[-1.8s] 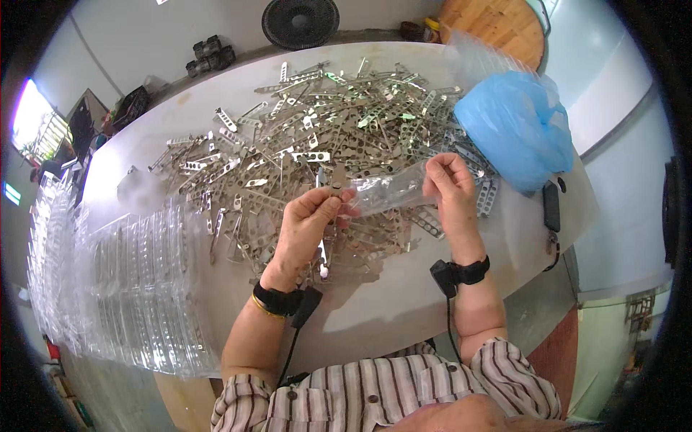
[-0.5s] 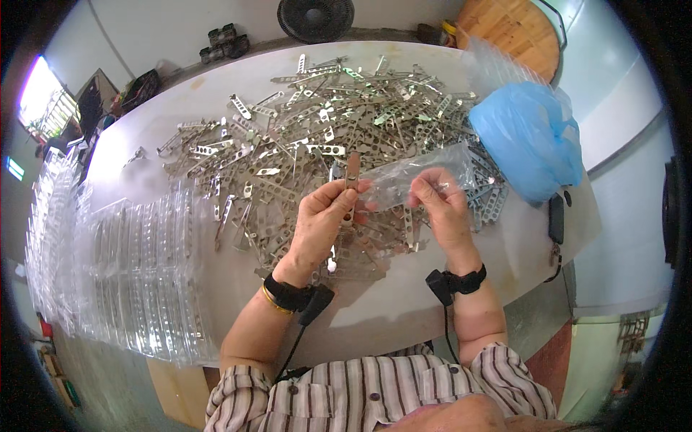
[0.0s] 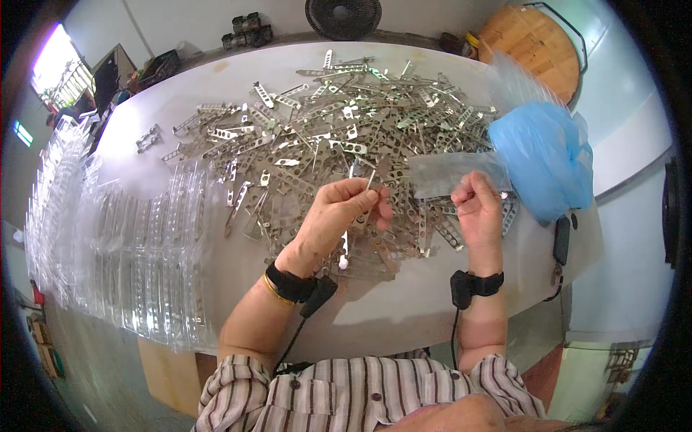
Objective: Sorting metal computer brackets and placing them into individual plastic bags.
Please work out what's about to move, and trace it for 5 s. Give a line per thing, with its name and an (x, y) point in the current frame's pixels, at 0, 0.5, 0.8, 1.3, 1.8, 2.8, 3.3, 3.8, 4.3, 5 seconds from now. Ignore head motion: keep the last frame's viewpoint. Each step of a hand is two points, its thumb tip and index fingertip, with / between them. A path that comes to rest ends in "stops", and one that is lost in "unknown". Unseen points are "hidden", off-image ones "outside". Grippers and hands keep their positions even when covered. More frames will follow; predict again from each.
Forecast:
clear plastic bag: (456, 174) (446, 186) (434, 196) (446, 189) (444, 197) (424, 192) (419, 194) (414, 203) (410, 204) (412, 209)
perforated metal bracket: (373, 188) (393, 215) (391, 225) (397, 223) (404, 220) (404, 214) (407, 207) (409, 208) (410, 204) (415, 201)
left hand: (373, 191)/(386, 191) (391, 224)/(394, 188) (396, 230)/(402, 207) (402, 229)/(403, 217) (395, 234)/(400, 198) (393, 225)/(397, 191) (393, 222)/(397, 211) (394, 229)/(404, 202) (392, 228)/(402, 212) (392, 225)/(400, 210)
right hand: (478, 176)/(470, 178) (467, 182)/(462, 188) (443, 193)/(438, 199) (411, 210)/(410, 208) (406, 228)/(406, 215) (401, 232)/(393, 198) (408, 221)/(404, 193) (401, 232)/(396, 191) (408, 220)/(399, 196) (434, 192)/(421, 186)

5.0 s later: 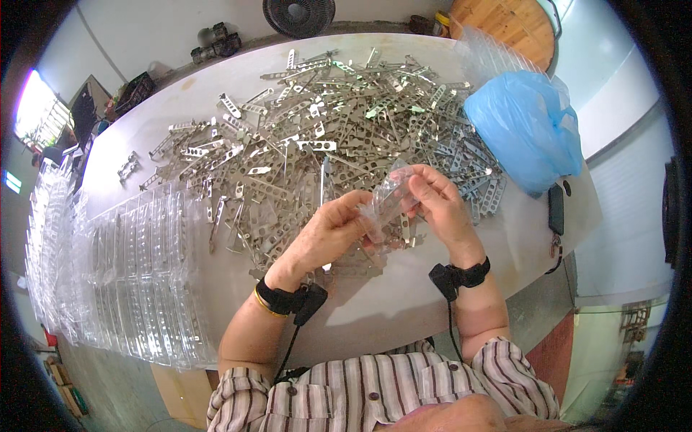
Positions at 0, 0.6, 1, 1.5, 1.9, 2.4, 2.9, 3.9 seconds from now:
clear plastic bag: (389, 201) (391, 201) (388, 197) (391, 190) (380, 186) (392, 199) stops
perforated metal bracket: (391, 192) (392, 193) (388, 191) (393, 184) (392, 178) (395, 191) stops
left hand: (370, 220)/(378, 203) (370, 210)/(371, 202) (358, 198)/(361, 200) (355, 200)/(354, 198) (326, 185)/(329, 180) (377, 212)/(373, 193) (372, 213)/(374, 204) (357, 193)/(356, 199)
right hand: (409, 180)/(396, 176) (406, 184)/(403, 188) (418, 176)/(411, 182) (424, 170)/(417, 174) (431, 168)/(425, 167) (409, 189)/(409, 183) (401, 195)/(400, 185) (428, 174)/(424, 172)

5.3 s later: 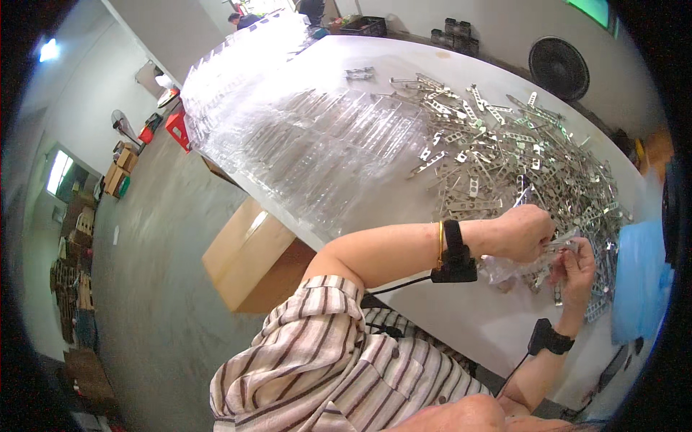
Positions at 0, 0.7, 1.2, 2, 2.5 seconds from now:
clear plastic bag: (535, 257) (430, 103) (289, 122) (292, 135) (303, 139)
perforated metal bracket: (556, 244) (436, 96) (292, 116) (296, 134) (305, 137)
left hand: (534, 247)/(535, 242) (426, 115)/(423, 112) (279, 132)/(277, 131) (288, 156)/(284, 154) (291, 158)/(289, 158)
right hand: (567, 248)/(566, 245) (581, 241)/(578, 240) (584, 247)/(582, 246) (581, 246)/(577, 245) (580, 245)/(575, 245)

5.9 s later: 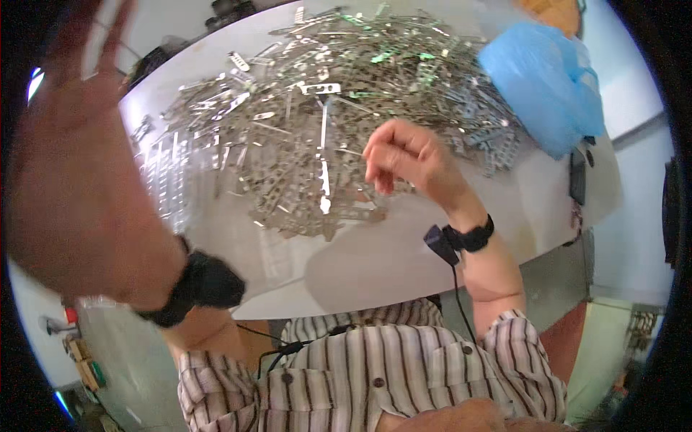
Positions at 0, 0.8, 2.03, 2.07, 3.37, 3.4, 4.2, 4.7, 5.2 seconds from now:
perforated metal bracket: hidden hidden hidden hidden hidden hidden hidden (433, 81) (364, 128)
right hand: (372, 155)/(366, 161) (258, 333)/(252, 330) (360, 115)/(350, 121) (368, 100)/(357, 107) (423, 113)/(419, 110) (424, 112)/(420, 109) (433, 99)/(442, 97) (434, 91)/(442, 87) (391, 118)/(396, 115)

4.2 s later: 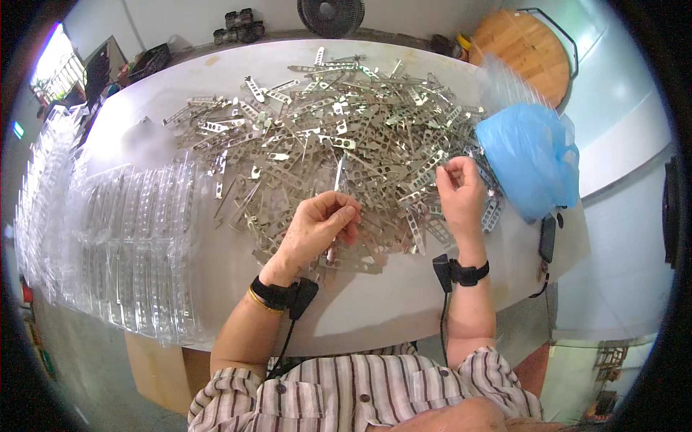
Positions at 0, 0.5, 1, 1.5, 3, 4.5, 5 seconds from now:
perforated metal bracket: hidden (449, 160) (382, 191) (381, 197) (395, 208) (393, 203) (391, 213)
left hand: (353, 208)/(358, 210) (348, 206)/(355, 205) (342, 201)/(348, 191) (340, 200)/(346, 204) (373, 238)/(370, 243) (364, 221)/(356, 211) (375, 238)/(373, 230)
right hand: (440, 170)/(448, 169) (448, 169)/(456, 166) (408, 187)/(411, 184) (406, 198)/(408, 192) (411, 198)/(412, 174) (415, 199)/(417, 167) (412, 203)/(411, 193)

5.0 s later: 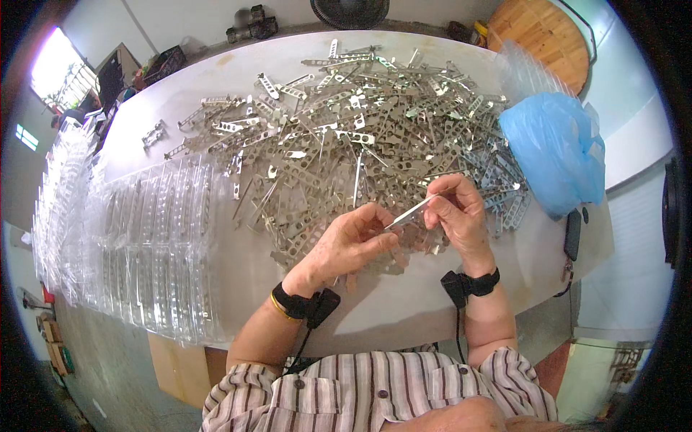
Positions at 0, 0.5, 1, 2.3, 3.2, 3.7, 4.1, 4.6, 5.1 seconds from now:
perforated metal bracket: (411, 212) (368, 203) (364, 202) (369, 208) (370, 208) (373, 212) stops
perforated metal bracket: hidden hidden hidden (393, 209) (393, 213) (392, 219) (400, 226) (405, 225) (402, 219)
left hand: (394, 238)/(393, 229) (378, 209)/(383, 209) (366, 206)/(370, 201) (383, 215)/(384, 218) (384, 216)/(386, 226) (387, 218)/(389, 228) (390, 224)/(390, 233) (390, 224)/(388, 235) (390, 217)/(395, 227)
right hand: (433, 202)/(431, 191) (426, 186)/(427, 180) (416, 177)/(418, 171) (400, 204)/(403, 206) (399, 212)/(402, 211) (397, 212)/(393, 205) (398, 214)/(397, 213) (396, 215)/(401, 214) (402, 209)/(396, 211)

